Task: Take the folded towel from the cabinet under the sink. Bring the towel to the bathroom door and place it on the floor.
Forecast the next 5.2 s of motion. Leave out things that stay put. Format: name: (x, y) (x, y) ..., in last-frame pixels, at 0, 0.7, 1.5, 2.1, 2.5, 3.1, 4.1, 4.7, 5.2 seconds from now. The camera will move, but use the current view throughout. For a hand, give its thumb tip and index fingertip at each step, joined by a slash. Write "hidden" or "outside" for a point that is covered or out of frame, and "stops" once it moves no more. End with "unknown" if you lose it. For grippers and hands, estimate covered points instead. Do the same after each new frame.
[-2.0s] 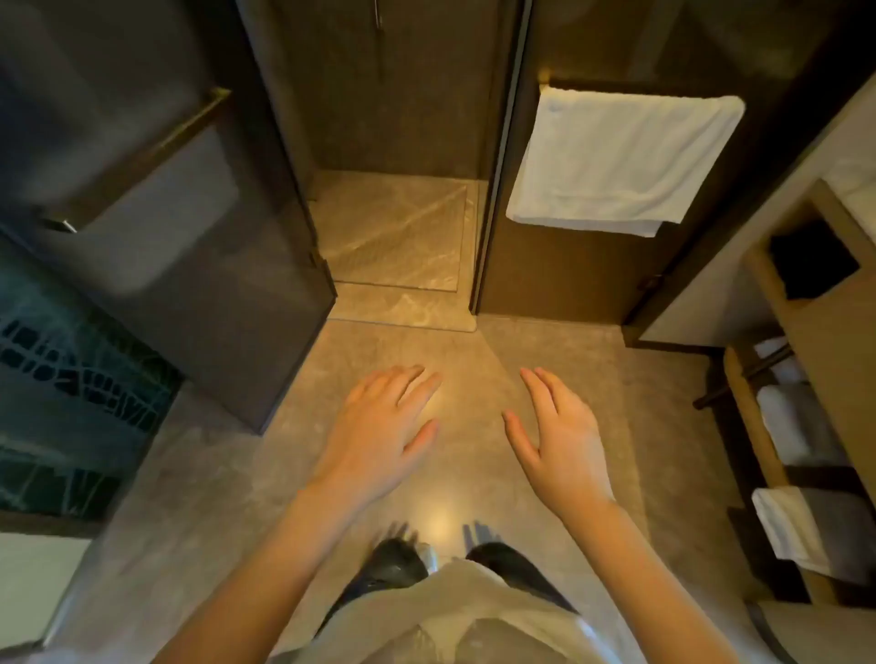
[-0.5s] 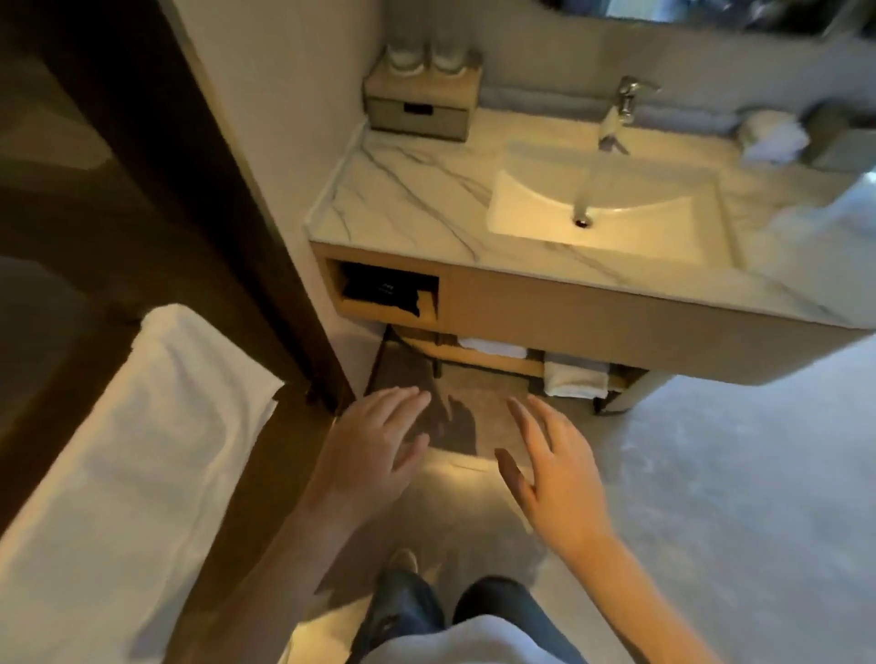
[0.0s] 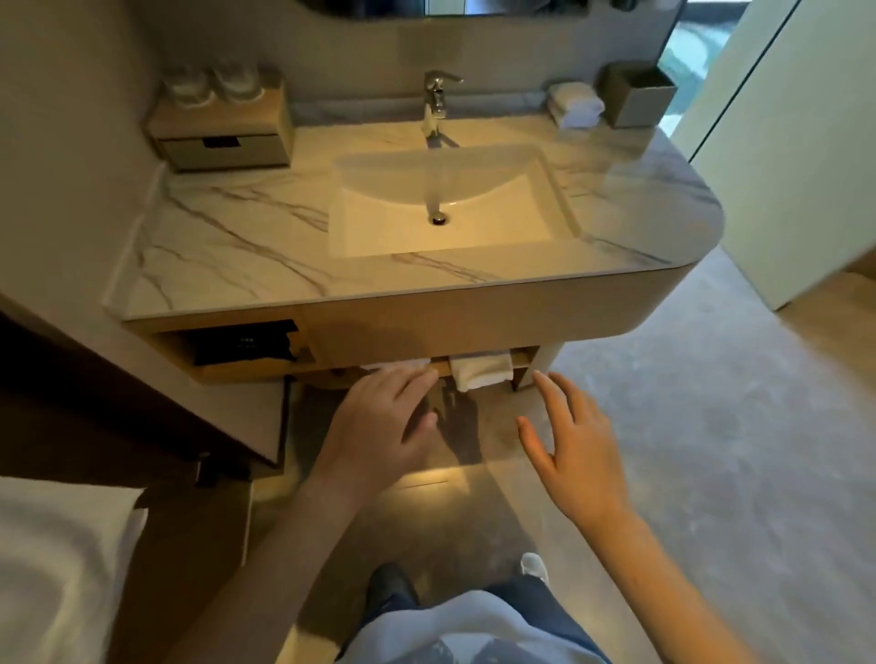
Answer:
white bath mat towel: (482, 370) (482, 370) (482, 370) (480, 356) (480, 363) (492, 389) (602, 215) (571, 154) (523, 141)
left hand: (431, 412)/(432, 373) (574, 367)/(560, 336) (478, 397)/(475, 381) (467, 377)/(468, 369) (471, 385)/(469, 375) (481, 404)/(478, 389) (583, 258)/(549, 226) (545, 185)/(520, 152) (516, 174)/(481, 150)
right hand: (520, 414)/(536, 375) (623, 349)/(622, 323) (495, 392)/(494, 377) (498, 369)/(496, 360) (496, 380)/(498, 370) (509, 403)/(510, 392) (647, 238)/(643, 204) (607, 183)/(614, 148) (561, 160)/(559, 128)

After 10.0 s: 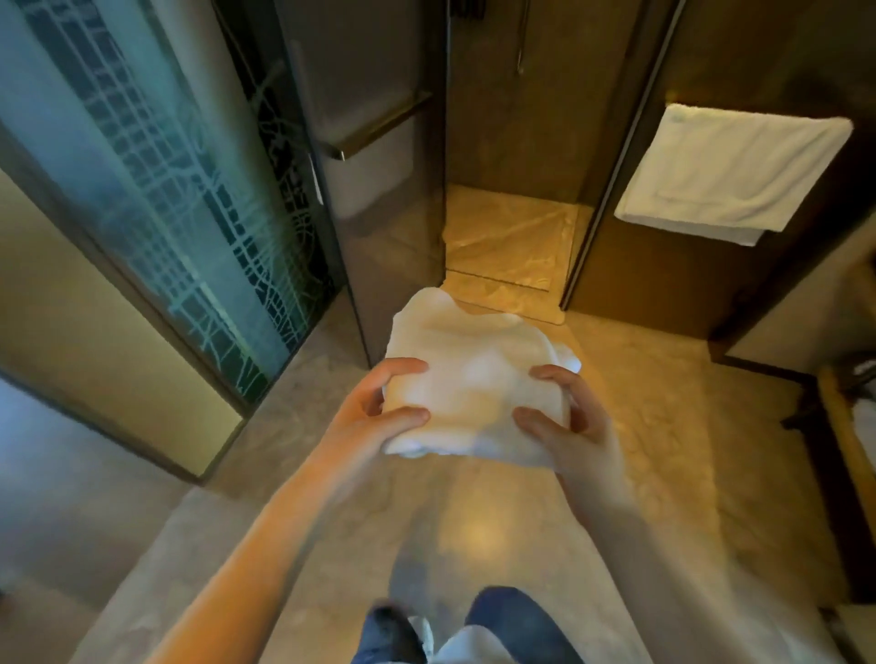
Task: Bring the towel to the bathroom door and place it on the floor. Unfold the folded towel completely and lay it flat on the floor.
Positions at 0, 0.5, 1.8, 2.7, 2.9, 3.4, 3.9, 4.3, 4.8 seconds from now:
white bath mat towel: (475, 381) (535, 253) (536, 214) (511, 335) (510, 335) (510, 335) (510, 335) (510, 335) (520, 340)
left hand: (428, 412)/(426, 368) (498, 270)/(500, 246) (518, 221)/(518, 211) (503, 341)/(501, 329) (510, 329)/(512, 317) (510, 336)/(511, 330) (522, 342)/(524, 333) (522, 341)/(524, 333) (532, 336)/(538, 331)
right hand: (517, 414)/(531, 376) (562, 275)/(575, 247) (548, 223)/(554, 211) (522, 345)/(527, 338) (517, 330)/(522, 320) (514, 338)/(516, 330) (533, 346)/(540, 343) (530, 351)/(535, 346) (531, 352)/(529, 340)

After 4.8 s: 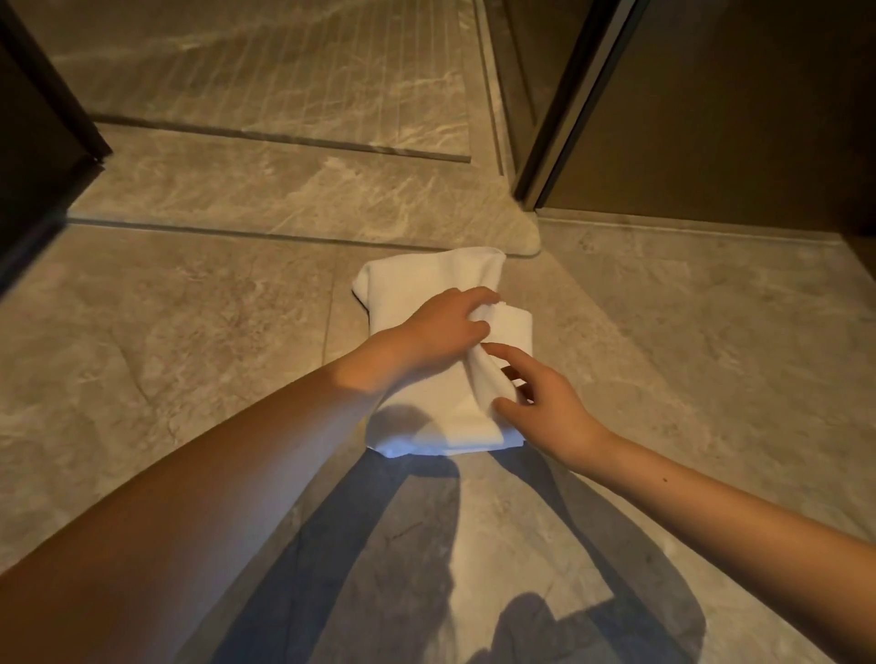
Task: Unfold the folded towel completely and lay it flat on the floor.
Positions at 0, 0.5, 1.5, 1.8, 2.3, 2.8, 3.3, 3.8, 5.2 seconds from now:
white bath mat towel: (445, 356) (442, 357) (428, 354) (405, 347) (345, 356) (344, 360) (295, 382) (261, 369) (259, 371)
left hand: (483, 326)/(499, 298) (446, 341)/(465, 300) (450, 328)/(458, 278) (376, 315)/(386, 250) (205, 337)/(207, 283) (307, 346)/(318, 307) (301, 411)/(262, 365) (216, 445)/(207, 387) (125, 469)/(117, 435)
right hand: (498, 399)/(480, 346) (506, 368)/(514, 364) (498, 364)/(488, 339) (426, 409)/(447, 336) (420, 419)/(442, 337) (379, 383)/(401, 327) (337, 326)/(316, 277) (239, 388)/(243, 332) (240, 388)/(244, 334)

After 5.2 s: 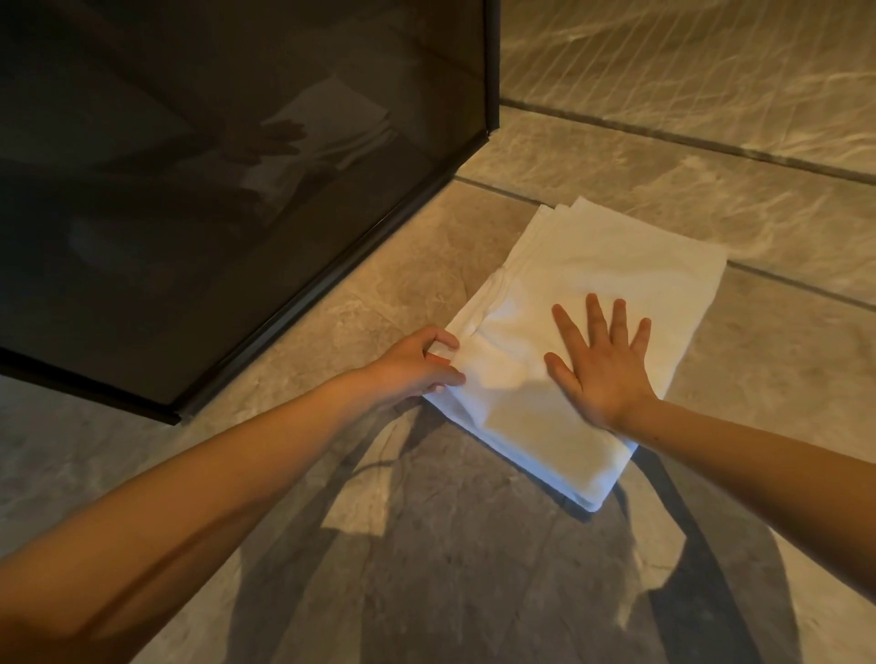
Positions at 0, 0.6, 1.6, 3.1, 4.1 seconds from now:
white bath mat towel: (572, 345) (573, 354) (658, 385) (643, 470) (503, 387)
left hand: (460, 379)/(458, 351) (505, 395)/(562, 352) (741, 440)/(835, 417) (658, 464)/(649, 402) (443, 368)/(444, 325)
right hand: (550, 353)/(562, 307) (539, 306)/(535, 284) outside (711, 388)/(704, 330) (486, 329)/(480, 287)

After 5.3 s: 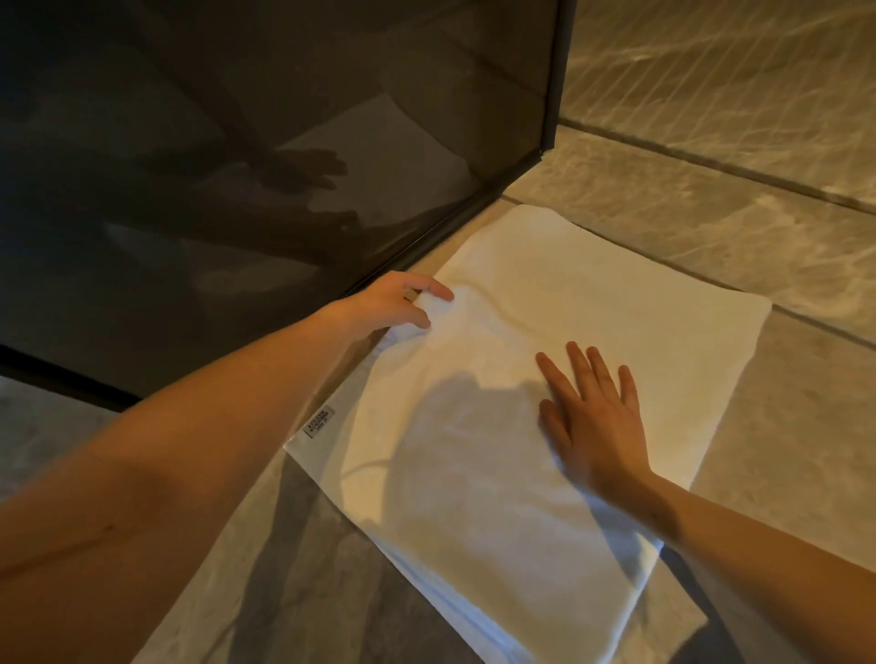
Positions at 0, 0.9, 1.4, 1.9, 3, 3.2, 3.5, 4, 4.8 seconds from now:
white bath mat towel: (531, 427) (519, 432) (518, 433) (514, 439) (728, 533) (709, 519) (659, 496) stops
left hand: (425, 324)/(450, 302) (459, 383)/(506, 339) (495, 415)/(544, 389) (524, 441)/(587, 412) outside outside outside (750, 469)/(777, 429) (746, 464)/(768, 421)
right hand: (550, 399)/(546, 355) (555, 337)/(548, 299) (622, 348)/(584, 307) (690, 365)/(671, 281) outside outside outside (855, 516)/outside outside

